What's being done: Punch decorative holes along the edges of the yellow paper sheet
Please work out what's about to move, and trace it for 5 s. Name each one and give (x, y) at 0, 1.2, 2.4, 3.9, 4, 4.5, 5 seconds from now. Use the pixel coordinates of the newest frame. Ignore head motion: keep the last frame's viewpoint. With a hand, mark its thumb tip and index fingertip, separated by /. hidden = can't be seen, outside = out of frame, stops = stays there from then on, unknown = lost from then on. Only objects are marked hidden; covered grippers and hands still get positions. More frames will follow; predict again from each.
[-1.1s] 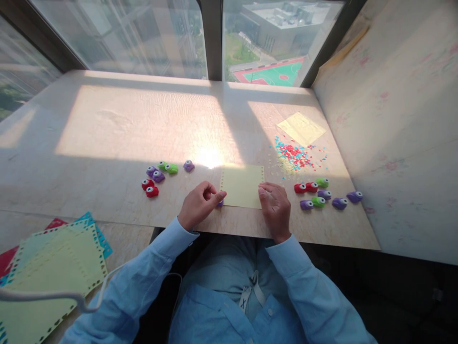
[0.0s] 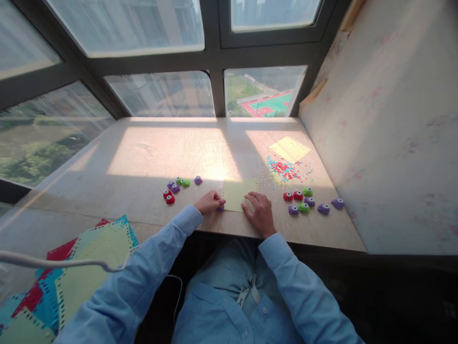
purple craft punch: (220, 207) (199, 201) (266, 215) (262, 205) (261, 204) (257, 208) (256, 207)
left hand: (225, 201)/(220, 202) (204, 201)/(202, 199) (256, 220)/(260, 219) (256, 213)/(254, 204) (255, 213)/(254, 204) (254, 213)/(253, 204) (252, 209)/(253, 206)
right hand: (245, 202)/(244, 197) (252, 205)/(248, 203) (262, 218)/(263, 208) (261, 208)/(257, 201) (260, 208)/(257, 200) (259, 210)/(257, 204) (259, 208)/(256, 205)

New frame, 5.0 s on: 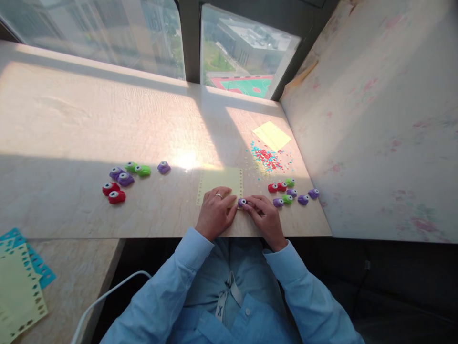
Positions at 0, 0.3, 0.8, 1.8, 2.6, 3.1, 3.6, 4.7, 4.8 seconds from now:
purple craft punch: (243, 203) (243, 203) (242, 203) (242, 203) (247, 200) (263, 174) (274, 171) (296, 179) (296, 180)
right hand: (246, 205)/(243, 200) (247, 207)/(244, 203) (246, 205)/(246, 201) (243, 203)/(243, 199) (245, 201)/(243, 195) (264, 178)/(259, 173) (276, 174)/(272, 170) (300, 178)/(299, 173) (301, 180)/(299, 174)

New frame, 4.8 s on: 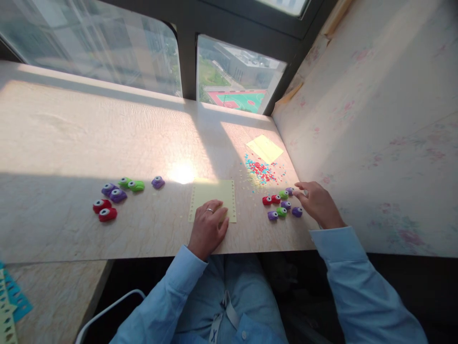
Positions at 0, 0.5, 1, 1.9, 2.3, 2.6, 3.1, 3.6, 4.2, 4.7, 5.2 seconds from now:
yellow paper sheet with punched edges: (213, 201) (213, 201) (220, 206) (223, 217) (224, 218) (224, 218) (224, 218) (225, 217) (223, 217) (212, 214) (198, 200)
red craft punch: (107, 214) (107, 214) (107, 214) (107, 214) (108, 214) (129, 216) (187, 205) (192, 202) stops
left hand: (226, 217)/(228, 212) (225, 221)/(226, 210) (224, 225)/(227, 215) (182, 221)/(188, 213) (112, 217)/(109, 209) (131, 217)/(132, 209) (187, 209)/(190, 201) (195, 204)/(197, 196) (197, 207)/(198, 196) (197, 207)/(198, 196) (190, 208)/(194, 203)
right hand: (295, 192)/(293, 187) (249, 241)/(244, 235) (246, 248)/(241, 243) (238, 228)/(234, 220) (239, 230)/(235, 221) (238, 230)/(235, 221) (238, 229)/(236, 221) (247, 223)/(247, 210) (250, 213)/(250, 206) (238, 203)/(236, 204) (228, 198)/(223, 205)

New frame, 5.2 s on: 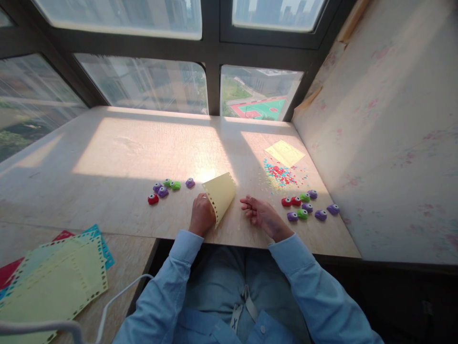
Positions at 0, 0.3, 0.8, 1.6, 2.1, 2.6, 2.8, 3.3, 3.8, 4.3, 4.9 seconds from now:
yellow paper sheet with punched edges: (221, 198) (225, 196) (237, 208) (247, 212) (247, 213) (247, 214) (245, 213) (245, 212) (241, 213) stops
red craft punch: (217, 200) (217, 200) (218, 201) (218, 199) (219, 199) (219, 197) (219, 197) (221, 197) (221, 196) stops
right hand: (247, 195)/(243, 202) (263, 186)/(253, 197) (268, 186)/(258, 200) (261, 203)/(256, 203) (261, 204)/(256, 204) (260, 204)/(255, 205) (258, 204)/(254, 205) (260, 200)/(260, 194) (246, 213)/(241, 204) stops

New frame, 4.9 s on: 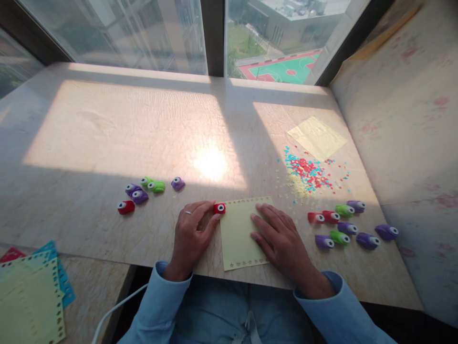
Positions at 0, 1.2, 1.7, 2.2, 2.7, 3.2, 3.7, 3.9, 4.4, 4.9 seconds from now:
red craft punch: (219, 208) (220, 211) (221, 206) (218, 206) (211, 205) (209, 201) (259, 236) (275, 240) (303, 216) (286, 204)
left hand: (217, 214)/(217, 204) (226, 198)/(213, 201) (223, 199)/(216, 202) (227, 198)/(217, 200) (229, 210)/(221, 201) (216, 206)/(210, 193) (266, 236)/(261, 232) (274, 241)/(278, 238) (273, 235)/(270, 209) (266, 233)/(256, 207)
right hand: (256, 234)/(249, 217) (268, 224)/(264, 212) (269, 224)/(264, 212) (266, 225)/(260, 214) (264, 226)/(256, 217) (269, 227)/(262, 216) (284, 257)/(265, 238) (288, 255)/(273, 235) (302, 221)/(296, 209) (289, 208)/(277, 205)

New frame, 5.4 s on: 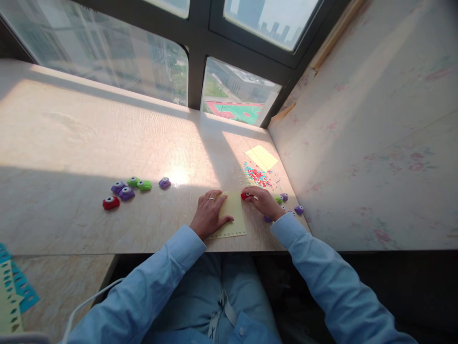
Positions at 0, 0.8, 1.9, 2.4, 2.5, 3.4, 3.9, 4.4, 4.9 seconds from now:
right hand: (250, 197)/(240, 195) (248, 197)/(238, 193) (247, 197)/(239, 194) (244, 197)/(238, 191) (245, 196)/(238, 192) (240, 200)/(238, 194) stops

